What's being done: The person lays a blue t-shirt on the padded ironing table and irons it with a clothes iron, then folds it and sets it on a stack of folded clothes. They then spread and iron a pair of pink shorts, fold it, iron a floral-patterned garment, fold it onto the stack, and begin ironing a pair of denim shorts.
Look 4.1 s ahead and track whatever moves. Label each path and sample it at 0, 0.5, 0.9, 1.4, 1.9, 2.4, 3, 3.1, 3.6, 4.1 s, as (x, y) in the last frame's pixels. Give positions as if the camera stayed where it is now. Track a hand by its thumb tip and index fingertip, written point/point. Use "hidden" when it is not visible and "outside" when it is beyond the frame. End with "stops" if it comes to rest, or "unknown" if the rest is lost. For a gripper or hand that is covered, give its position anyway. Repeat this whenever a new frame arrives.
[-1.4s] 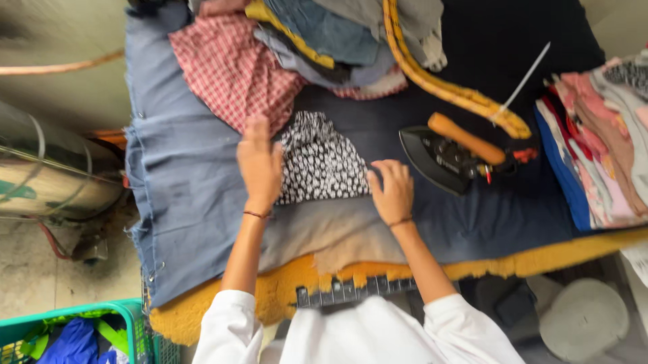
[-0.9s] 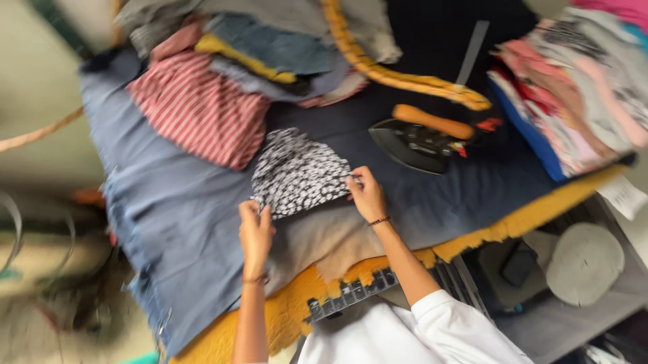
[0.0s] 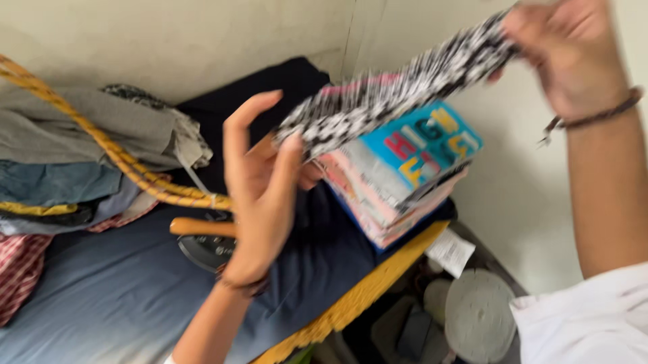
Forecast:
black and white floral garment: (395, 93) (402, 129) (400, 148) (411, 141) (411, 141) (411, 141) hidden hidden hidden hidden
blue denim shorts: (56, 182) (56, 182) (56, 182) (56, 182) (56, 182) (56, 182) (70, 166) (76, 161) (172, 244) (236, 226)
mustard yellow garment: (35, 209) (35, 209) (35, 209) (35, 209) (35, 209) (35, 209) (35, 209) (16, 176) (140, 284) (138, 346)
left hand: (293, 156)/(269, 120) (378, 181)/(355, 153) (375, 203)/(349, 171) (428, 176)/(437, 141) (413, 215)/(418, 175) (150, 321)/(132, 299) (90, 363)/(62, 349) outside/(61, 350) outside/(57, 348) (122, 338)/(97, 320)
right hand: (512, 48)/(508, 34) (462, 127)/(447, 113) (461, 147)/(443, 123) (376, 116)/(355, 91) (340, 86)/(330, 63) (223, 274)/(193, 251) (51, 178)/(45, 150) (62, 166)/(66, 147) (208, 306)/(212, 299) (293, 227)/(291, 232)

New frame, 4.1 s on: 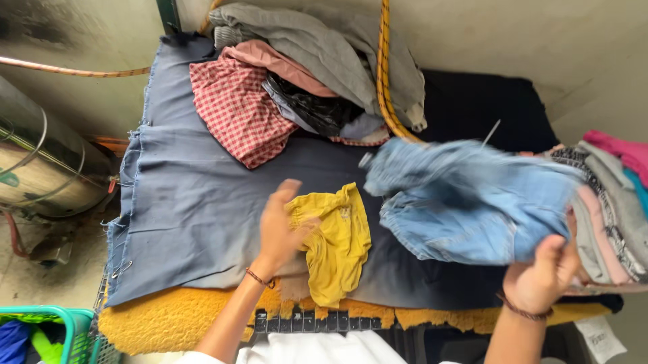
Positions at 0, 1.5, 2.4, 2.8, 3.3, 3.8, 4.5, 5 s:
blue denim shorts: (474, 202) (339, 228) (282, 229) (288, 234) stops
mustard yellow garment: (332, 241) (280, 41) stops
black iron with wooden handle: (425, 203) (425, 203) (425, 203) (425, 203) (425, 203) (425, 203) (420, 205) (341, 226)
left hand: (309, 225)/(304, 202) (305, 183)/(296, 171) (321, 268)/(320, 250) (307, 291)/(314, 274) (333, 252)/(331, 238) (331, 276)/(316, 232) (333, 312)/(336, 278) (325, 321)/(329, 293)
right hand: (521, 232)/(509, 234) (414, 248)/(418, 231) (355, 265)/(356, 248) (384, 254)/(379, 249) (363, 243)/(351, 233) (335, 237)/(334, 210) (420, 191)/(434, 188) (346, 216)/(345, 195)

